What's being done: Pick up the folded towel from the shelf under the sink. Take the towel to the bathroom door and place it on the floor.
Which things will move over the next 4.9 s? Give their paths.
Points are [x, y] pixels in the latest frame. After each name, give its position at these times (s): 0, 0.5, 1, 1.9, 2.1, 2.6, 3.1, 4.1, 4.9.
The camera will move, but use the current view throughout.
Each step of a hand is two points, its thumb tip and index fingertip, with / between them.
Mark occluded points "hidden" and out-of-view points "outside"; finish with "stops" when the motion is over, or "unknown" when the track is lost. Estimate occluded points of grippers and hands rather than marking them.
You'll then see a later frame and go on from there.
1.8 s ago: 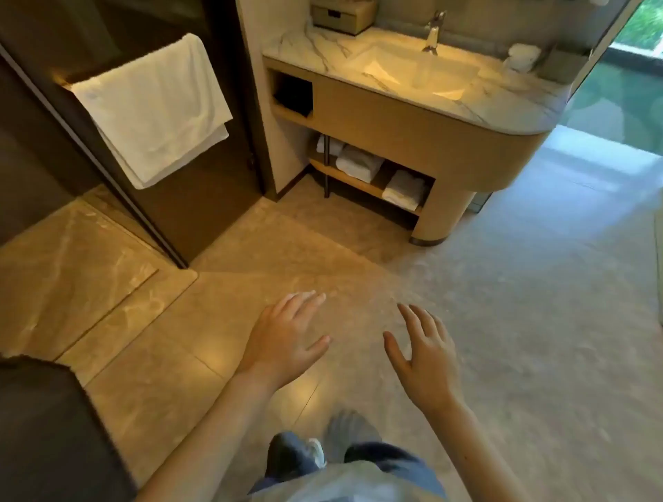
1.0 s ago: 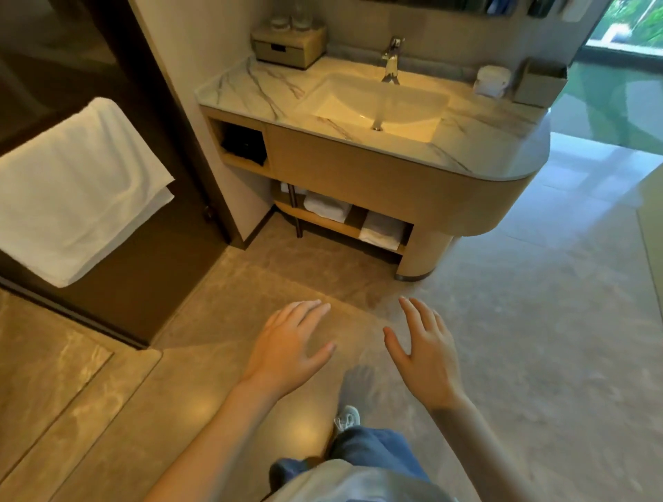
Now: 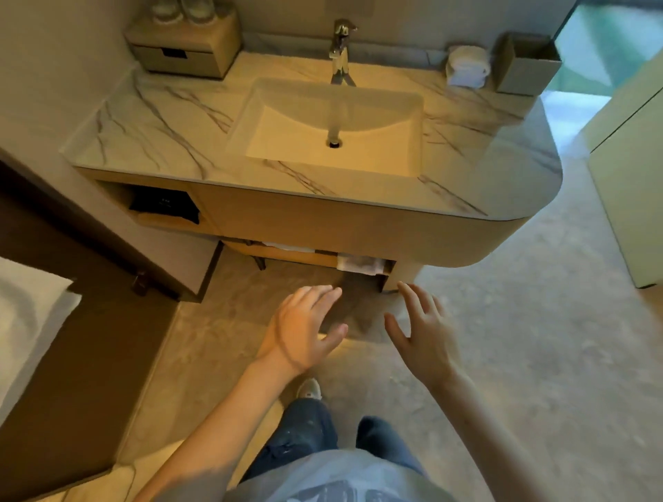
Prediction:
white towel: [362, 264] [362, 264] [362, 264] [362, 264] [355, 257] [355, 262] [355, 269] [348, 297] [366, 263]
left hand: [345, 323]/[336, 295] [341, 283]/[338, 259] [350, 292]/[348, 277] [347, 264]/[343, 253] [347, 261]/[343, 251] [346, 270]/[343, 261] [348, 272]/[345, 260] [337, 304]/[335, 291] [336, 293]/[332, 257]
right hand: [388, 311]/[402, 286] [361, 276]/[371, 261] [358, 291]/[364, 281] [365, 267]/[371, 257] [363, 264]/[369, 253] [362, 272]/[365, 265] [368, 274]/[371, 268] [357, 312]/[363, 294] [393, 309]/[402, 261]

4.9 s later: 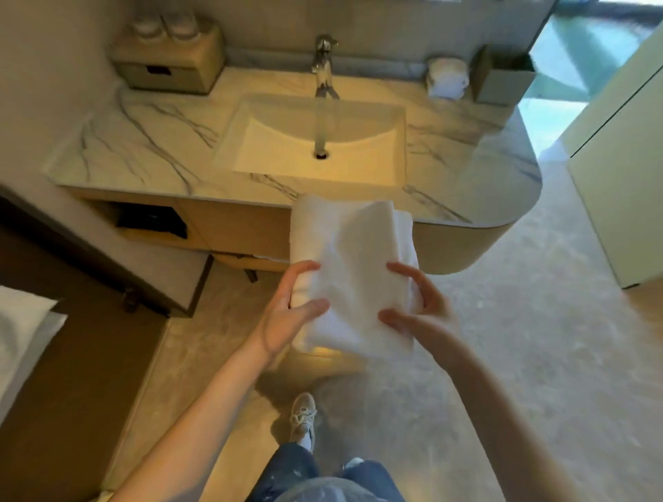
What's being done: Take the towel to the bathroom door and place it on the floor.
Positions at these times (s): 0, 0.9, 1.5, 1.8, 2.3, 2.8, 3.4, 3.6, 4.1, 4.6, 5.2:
white towel: [352, 274] [348, 111] [353, 147] [380, 249] outside outside outside outside hidden hidden hidden
left hand: [324, 305]/[318, 269] [319, 138]/[306, 96] [342, 190]/[317, 159] [392, 301]/[340, 285] outside outside outside outside unknown
right hand: [382, 318]/[388, 270] [374, 160]/[389, 103] [388, 172]/[363, 117] [402, 247]/[364, 195] outside/[642, 400] outside outside outside unknown

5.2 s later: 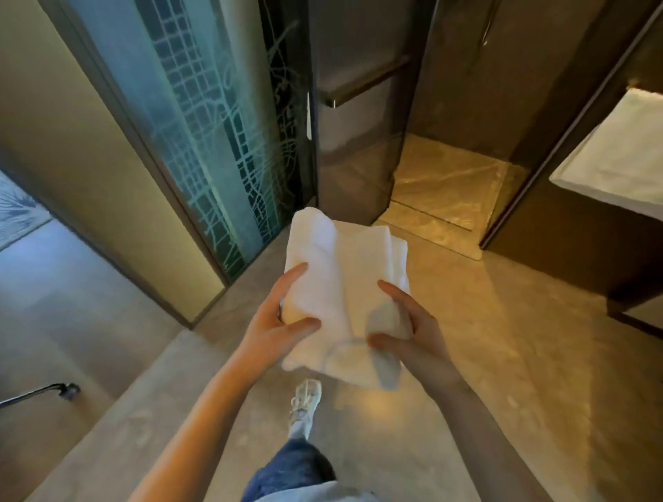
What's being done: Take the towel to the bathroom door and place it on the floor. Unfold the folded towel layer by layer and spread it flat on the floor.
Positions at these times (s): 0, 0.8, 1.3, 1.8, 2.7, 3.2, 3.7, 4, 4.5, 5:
white towel: [345, 296] [490, 160] [530, 137] [476, 205] [439, 262] stops
left hand: [318, 320]/[307, 264] [465, 172]/[471, 141] [508, 151]/[509, 122] [466, 210]/[465, 195] [440, 262]/[443, 251] [438, 264]/[439, 255] [440, 285]/[447, 273] [440, 263]/[441, 261] [432, 257]/[431, 258] [434, 258]/[437, 251]
right hand: [373, 341]/[379, 285] [493, 194]/[517, 163] [536, 165]/[549, 138] [479, 222]/[487, 208] [445, 262]/[452, 255] [442, 266]/[448, 259] [453, 270]/[457, 263] [456, 271]/[460, 266] [443, 275]/[449, 268] [442, 277]/[450, 270]

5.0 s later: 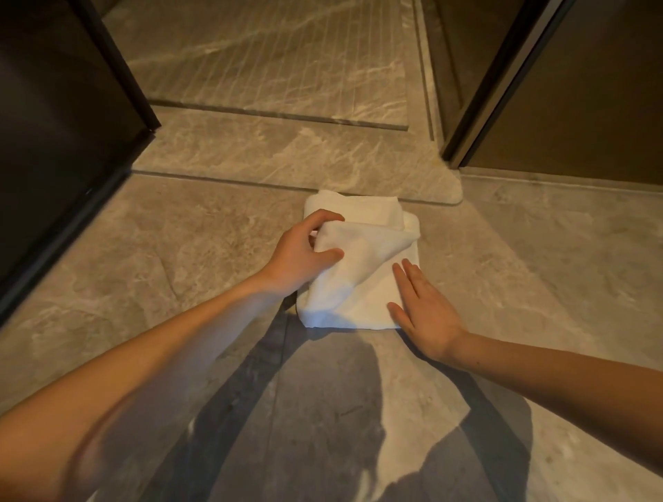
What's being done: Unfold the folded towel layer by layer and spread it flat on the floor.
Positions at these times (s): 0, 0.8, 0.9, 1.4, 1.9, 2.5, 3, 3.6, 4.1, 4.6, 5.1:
white towel: [359, 262] [304, 261] [304, 261] [305, 261] [294, 298] [224, 301] [191, 289] [196, 287] [191, 288] [196, 288] [202, 292]
left hand: [341, 250]/[343, 223] [215, 290]/[183, 259] [256, 267]/[253, 229] [307, 272]/[314, 243] [284, 285]/[292, 253] [193, 307]/[188, 273] [162, 297]/[155, 265] [91, 365]/[72, 334] [67, 366]/[63, 334] [116, 356]/[146, 312] [140, 343]/[176, 305]
right hand: [389, 301]/[400, 264] [382, 293]/[393, 261] [370, 279]/[378, 247] [335, 269]/[341, 239] [318, 267]/[324, 235] [235, 294]/[237, 249] [202, 282]/[199, 240] [188, 307]/[185, 270] [186, 308]/[182, 270] [120, 238]/[112, 221] [211, 246]/[183, 193]

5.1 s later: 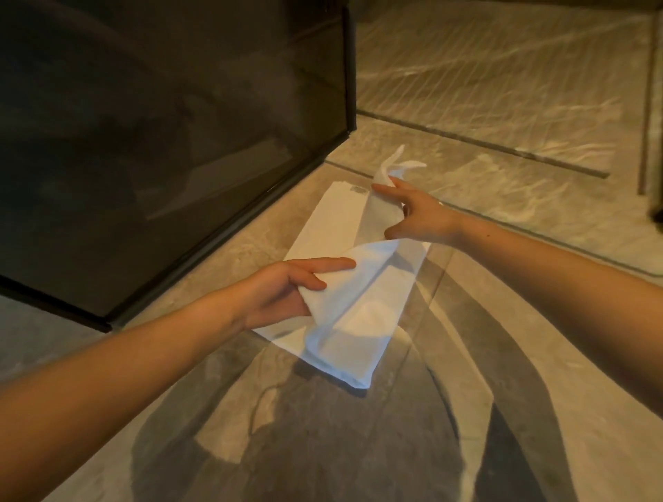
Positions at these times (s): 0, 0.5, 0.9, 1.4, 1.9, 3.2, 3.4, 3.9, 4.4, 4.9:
white towel: [357, 271] [402, 283] [423, 304] [428, 309] [433, 323] [452, 350] [451, 352] [506, 370] [519, 379] [514, 378]
left hand: [327, 289]/[355, 271] [453, 310]/[491, 294] [509, 383]/[548, 374] [444, 314]/[454, 284] [439, 323]/[463, 297] [431, 321]/[456, 291] [426, 336]/[441, 301] [480, 357]/[490, 317] [493, 364]/[504, 323] [602, 382]/[635, 354]
right hand: [385, 235]/[376, 186] [533, 266]/[514, 202] [579, 348]/[585, 289] [488, 308]/[490, 273] [488, 330]/[498, 296] [484, 339]/[504, 307] [475, 346]/[478, 308] [528, 374]/[529, 332] [543, 380]/[544, 334] outside

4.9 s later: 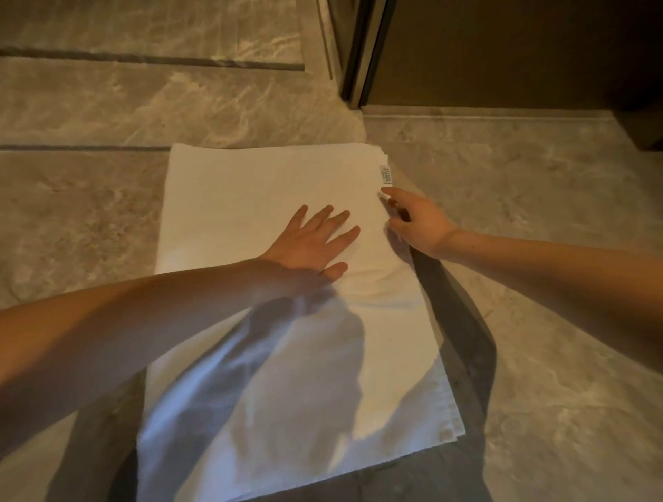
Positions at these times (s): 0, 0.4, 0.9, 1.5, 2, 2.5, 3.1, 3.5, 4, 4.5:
white towel: [290, 300] [290, 300] [292, 297] [287, 295] [291, 298] [294, 298] [305, 306] [277, 312] [188, 312] [192, 317]
left hand: [344, 261]/[356, 225] [344, 263]/[354, 227] [351, 263]/[368, 225] [414, 277]/[413, 269] [416, 280]/[402, 273] [391, 281]/[387, 276] [332, 283]/[359, 228] [231, 284]/[264, 209] outside/[2, 227] outside
right hand: [391, 219]/[383, 189] [397, 217]/[391, 184] [397, 214]/[375, 204] [406, 208]/[377, 202] [397, 212]/[373, 200] [385, 226]/[373, 195] [357, 203]/[342, 147] [259, 178]/[239, 111] [0, 186]/outside [16, 252]/[6, 202]

